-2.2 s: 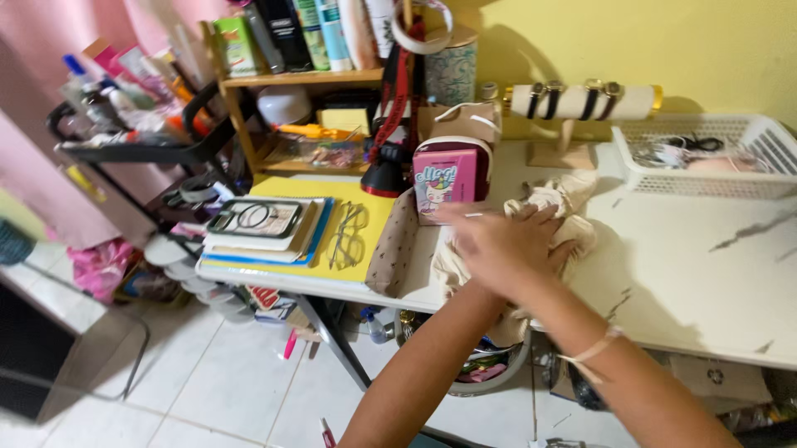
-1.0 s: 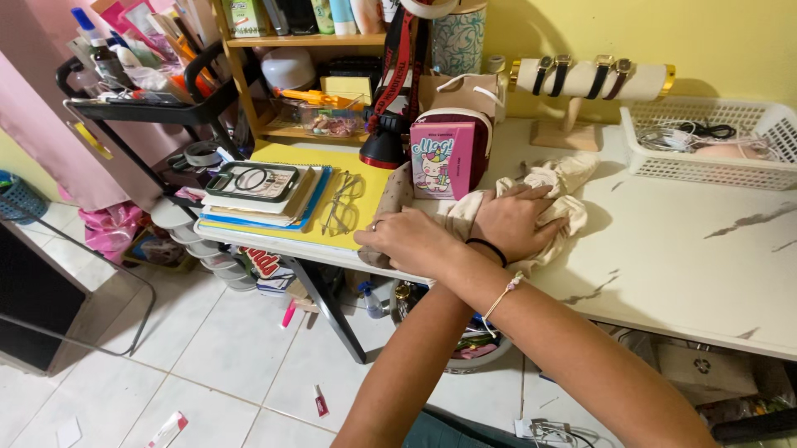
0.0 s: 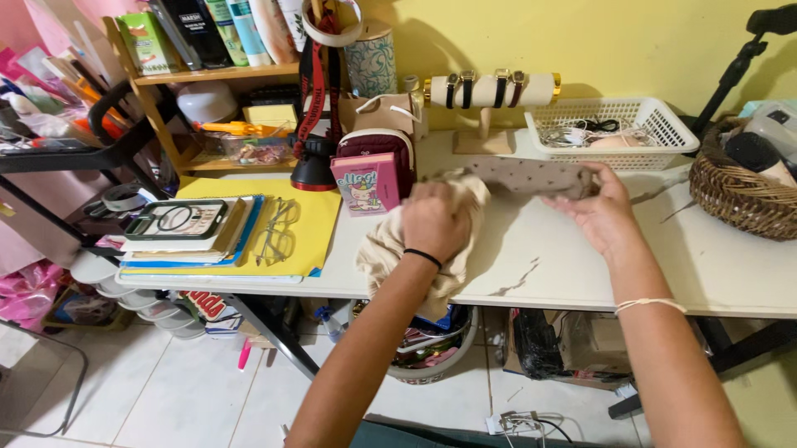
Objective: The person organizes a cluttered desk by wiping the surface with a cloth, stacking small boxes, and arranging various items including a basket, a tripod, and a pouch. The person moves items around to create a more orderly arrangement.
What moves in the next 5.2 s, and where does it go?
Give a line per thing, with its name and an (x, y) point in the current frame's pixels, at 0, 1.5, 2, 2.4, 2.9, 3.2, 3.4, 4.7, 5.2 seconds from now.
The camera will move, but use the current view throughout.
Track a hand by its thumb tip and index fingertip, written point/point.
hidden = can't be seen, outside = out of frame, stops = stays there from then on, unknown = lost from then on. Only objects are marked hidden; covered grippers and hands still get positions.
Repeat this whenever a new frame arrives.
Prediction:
cream cloth: (417, 243) (451, 210) (504, 241) (623, 251) (525, 247) (454, 226) (446, 222) (488, 244) (488, 244)
taupe patterned pencil case: (529, 178) (562, 178) (583, 157) (750, 164) (629, 187) (565, 185) (544, 198) (562, 177) (541, 191)
left hand: (467, 197)/(450, 196) (466, 172)/(446, 150) (567, 236)/(564, 200) (718, 270)/(701, 229) (582, 248)/(579, 218) (477, 196)/(462, 192) (464, 187)/(452, 155) (393, 162)/(383, 122) (359, 131)/(350, 104)
right hand: (565, 202)/(572, 167) (593, 181)/(599, 177) (627, 168)/(632, 164) outside (685, 194)/(685, 190) (607, 188)/(613, 179) (579, 198)/(583, 182) (604, 201)/(603, 177) (583, 198)/(579, 180)

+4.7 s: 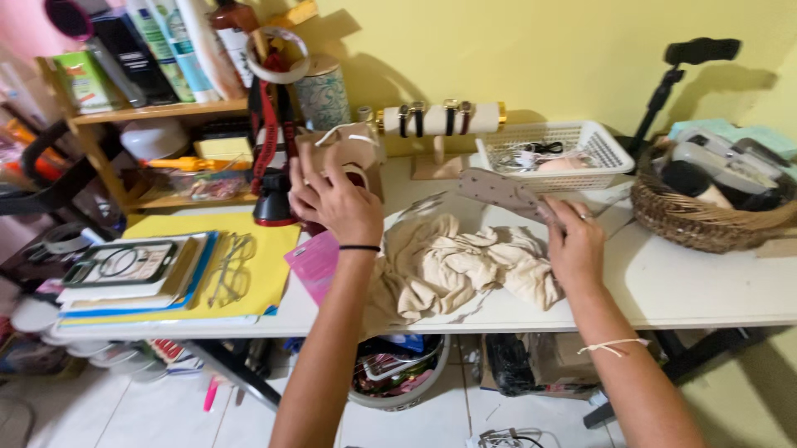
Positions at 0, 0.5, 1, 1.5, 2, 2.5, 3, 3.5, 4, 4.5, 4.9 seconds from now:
cream cloth: (451, 265) (451, 265) (451, 265) (451, 265) (411, 215) (476, 271) (464, 263) (430, 276) (430, 276) (570, 247) (569, 257)
taupe patterned pencil case: (511, 197) (495, 210) (502, 207) (515, 202) (532, 170) (532, 181) (521, 184) (393, 210) (258, 223) (354, 238) (349, 235)
pink unicorn box: (314, 264) (314, 264) (314, 264) (314, 264) (314, 264) (314, 264) (314, 264) (314, 264) (336, 257) (482, 224) (456, 227)
maroon quilted pouch: (349, 187) (344, 188) (345, 193) (331, 192) stops
left hand: (351, 191)/(338, 155) (317, 162)/(307, 137) (326, 197)/(320, 160) (422, 217)/(422, 187) (457, 204)/(442, 173) (543, 299)/(533, 271) (520, 288)/(510, 258) (351, 203)/(352, 195) (196, 213)/(209, 218) (298, 242)/(291, 223) (299, 239)/(290, 222)
right hand: (550, 217)/(547, 196) (531, 216)/(526, 199) (532, 239)/(527, 202) (552, 224)/(553, 214) (564, 218)/(571, 217) (568, 222)/(571, 219) (570, 220)/(572, 205) (446, 230)/(435, 188) (346, 296)/(352, 223) (502, 260)/(482, 210) (479, 252)/(452, 210)

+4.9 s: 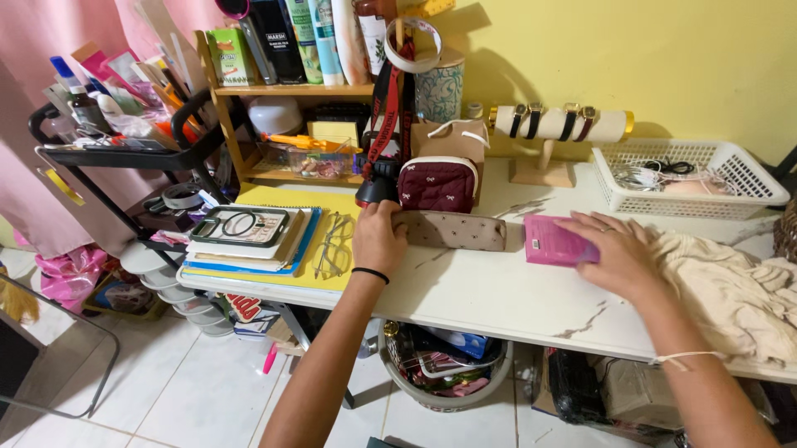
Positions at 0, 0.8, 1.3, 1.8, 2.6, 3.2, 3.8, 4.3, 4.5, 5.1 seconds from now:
taupe patterned pencil case: (448, 230) (445, 230) (445, 230) (450, 232) (449, 231) (458, 230) (442, 228) (415, 229) (415, 229) (433, 253)
pink unicorn box: (560, 240) (555, 230) (557, 230) (559, 233) (551, 233) (553, 221) (500, 217) (451, 229) (446, 216) (457, 230)
clear-framed eyeglasses: (333, 245) (333, 245) (325, 228) (325, 237) stops
left hand: (402, 226)/(397, 209) (386, 246)/(364, 219) (369, 238)/(361, 235) (401, 236)/(399, 208) (397, 228)/(395, 209) (444, 245)/(438, 211) (439, 230)/(429, 208) (437, 234)/(422, 219) (434, 227)/(421, 211) (448, 205)/(437, 203)
right hand: (581, 270)/(557, 223) (574, 246)/(564, 229) (577, 242)/(567, 232) (568, 249)/(562, 235) (546, 259)/(574, 213) (543, 251)/(567, 204) (497, 232)/(498, 216) (457, 238)/(455, 226) (458, 245)/(467, 222) (505, 211)/(492, 205)

